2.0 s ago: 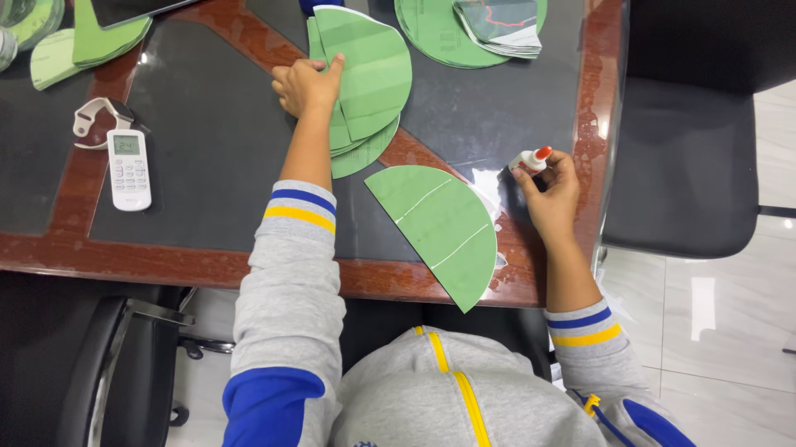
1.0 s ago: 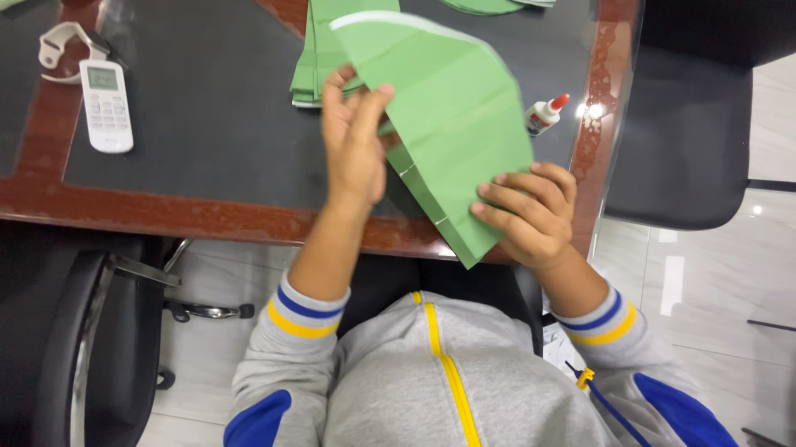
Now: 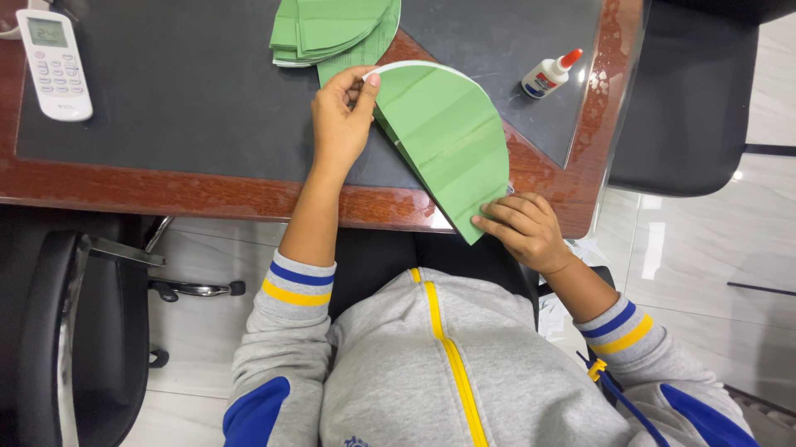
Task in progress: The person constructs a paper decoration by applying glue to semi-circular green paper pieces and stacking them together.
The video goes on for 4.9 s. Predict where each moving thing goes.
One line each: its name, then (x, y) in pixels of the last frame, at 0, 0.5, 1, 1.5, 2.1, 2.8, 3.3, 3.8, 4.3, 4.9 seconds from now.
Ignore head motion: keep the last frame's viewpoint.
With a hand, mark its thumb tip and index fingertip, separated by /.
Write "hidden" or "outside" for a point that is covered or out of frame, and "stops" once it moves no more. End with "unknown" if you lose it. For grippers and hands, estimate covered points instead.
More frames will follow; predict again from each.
green paper semicircle with white rim: (448, 143) (448, 144) (444, 147) (444, 151) (445, 151) (450, 148) (440, 124) (435, 125) stops
left hand: (376, 75)/(379, 72) (378, 77)/(380, 73) (373, 82)/(370, 75) (372, 89)/(369, 82) (370, 91)/(369, 85) (375, 100)/(369, 95) (348, 125)/(342, 125) (339, 141)/(358, 116) (367, 154)/(394, 143) (392, 144)/(401, 133)
right hand: (489, 225)/(475, 216) (490, 228)/(474, 217) (495, 229)/(468, 223) (466, 250)/(471, 227) (467, 247)/(471, 230) (489, 233)/(482, 226) (527, 182)/(516, 174) (520, 189)/(509, 174) (494, 183)/(490, 157) (453, 164)/(461, 154)

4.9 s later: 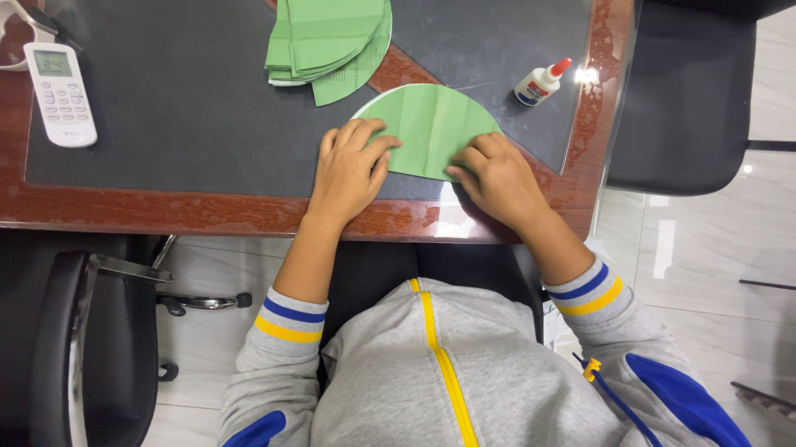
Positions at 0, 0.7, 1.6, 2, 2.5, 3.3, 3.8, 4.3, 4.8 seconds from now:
green paper semicircle with white rim: (429, 130) (444, 133) (445, 134) (428, 130) (434, 133) (436, 136) (424, 130) (427, 128) (431, 131)
left hand: (387, 156)/(396, 144) (387, 160)/(390, 132) (384, 155)/(392, 138) (387, 157)/(400, 145) (385, 160)/(403, 148) (386, 162)/(400, 152) (387, 151)/(365, 103) (379, 146)/(368, 88) (385, 145)/(376, 120)
right hand: (450, 173)/(457, 163) (418, 142)/(399, 126) (400, 163)/(416, 133) (431, 155)/(444, 135) (454, 177)/(474, 158) (475, 99)/(496, 112) (442, 153)/(486, 96) (467, 131)/(491, 96) (467, 150)/(481, 130)

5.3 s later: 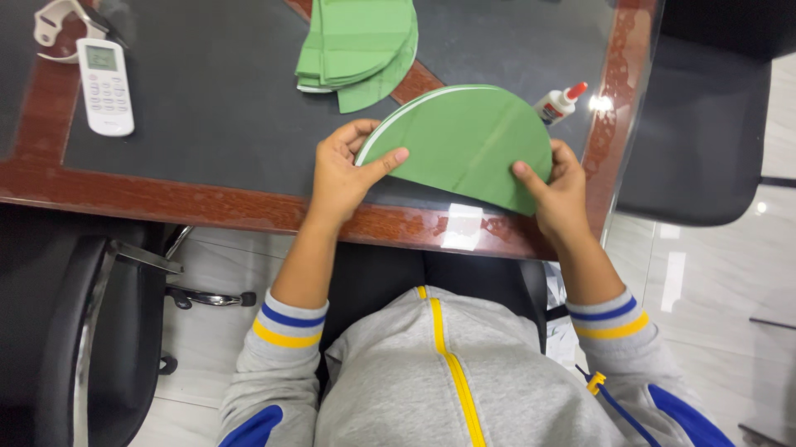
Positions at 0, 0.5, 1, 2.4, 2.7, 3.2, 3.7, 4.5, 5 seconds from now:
white glue bottle with orange tip: (557, 106) (557, 106) (557, 106) (557, 106) (557, 106) (557, 106) (557, 106) (504, 101) (408, 143)
green paper semicircle with white rim: (463, 144) (424, 187) (436, 173) (442, 150) (438, 145) (437, 159) (444, 159) stops
left hand: (408, 158)/(397, 131) (362, 123)/(359, 98) (357, 116)/(361, 93) (408, 160)/(390, 127) (403, 160)/(402, 129) (400, 162)/(399, 131) (404, 163)/(393, 119) (389, 154)/(390, 140) (392, 158)/(392, 140)
right hand: (516, 163)/(527, 150) (451, 235)/(449, 204) (474, 209)/(478, 184) (473, 225)/(483, 215) (427, 210)/(416, 169) (441, 160)/(448, 114) (462, 123)/(463, 93) (503, 107)/(499, 97) (408, 160)/(410, 128)

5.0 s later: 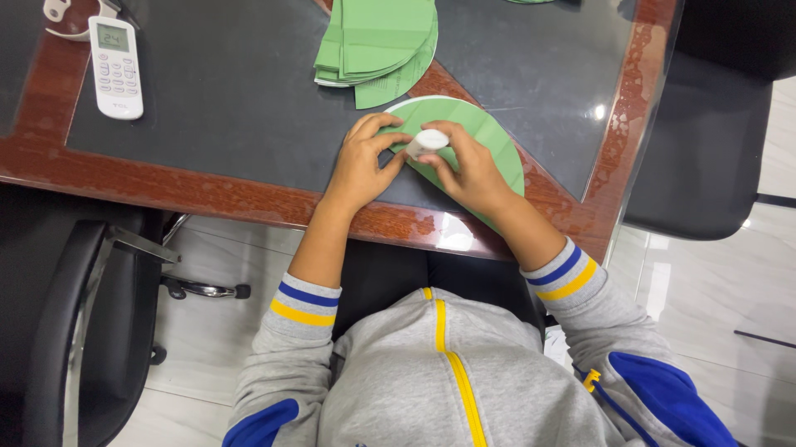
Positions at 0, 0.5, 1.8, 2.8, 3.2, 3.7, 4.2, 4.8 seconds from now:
white glue bottle with orange tip: (427, 143) (431, 142) (436, 127) (442, 123) (455, 112) (472, 96) (489, 79) (532, 63)
right hand: (423, 159)/(429, 128) (428, 155)/(436, 126) (432, 132)/(439, 111) (436, 126)/(445, 107) (450, 115)/(459, 96) (467, 96)/(477, 79) (483, 79)/(496, 64) (536, 66)/(534, 55)

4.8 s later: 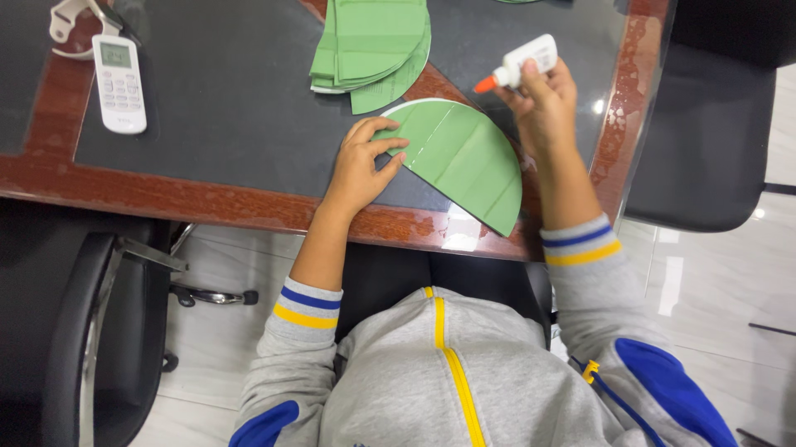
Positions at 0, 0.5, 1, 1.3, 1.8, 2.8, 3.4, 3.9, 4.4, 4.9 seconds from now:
white glue bottle with orange tip: (524, 62) (498, 164) (492, 172) (491, 173) (496, 167) (535, 126) (558, 110) (577, 114) (574, 105) (574, 105)
green paper semicircle with creases: (378, 37) (378, 37) (378, 37) (378, 37) (378, 37) (378, 37) (378, 37) (378, 37) (378, 37) (386, 9)
right hand: (529, 64)/(527, 54) (494, 169)/(500, 153) (486, 179)/(496, 160) (483, 181)/(492, 162) (489, 174)/(500, 155) (525, 129)/(541, 115) (559, 111)/(563, 101) (575, 113)/(545, 112) (588, 113)/(538, 115) (571, 134)/(545, 129)

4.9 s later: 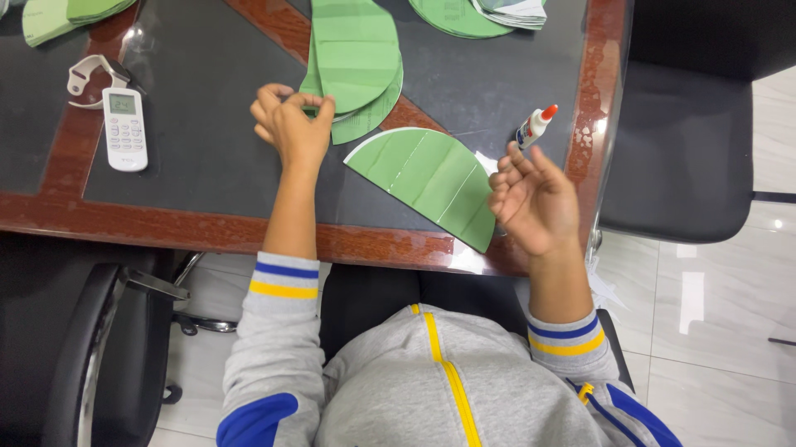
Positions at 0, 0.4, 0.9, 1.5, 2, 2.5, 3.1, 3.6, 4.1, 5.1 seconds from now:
green paper semicircle with creases: (354, 52) (410, 97) (430, 129) (427, 171) stops
left hand: (335, 103)/(325, 111) (429, 161)/(418, 156) (356, 115)/(348, 99) (369, 141)/(362, 139) (368, 145)/(363, 144) stops
right hand: (535, 152)/(511, 148) (471, 124)/(439, 119) (510, 174)/(505, 152) (488, 213)/(505, 182) (485, 216)/(500, 186) (482, 223)/(500, 191) (486, 229)/(483, 220) (482, 252)/(481, 239) stops

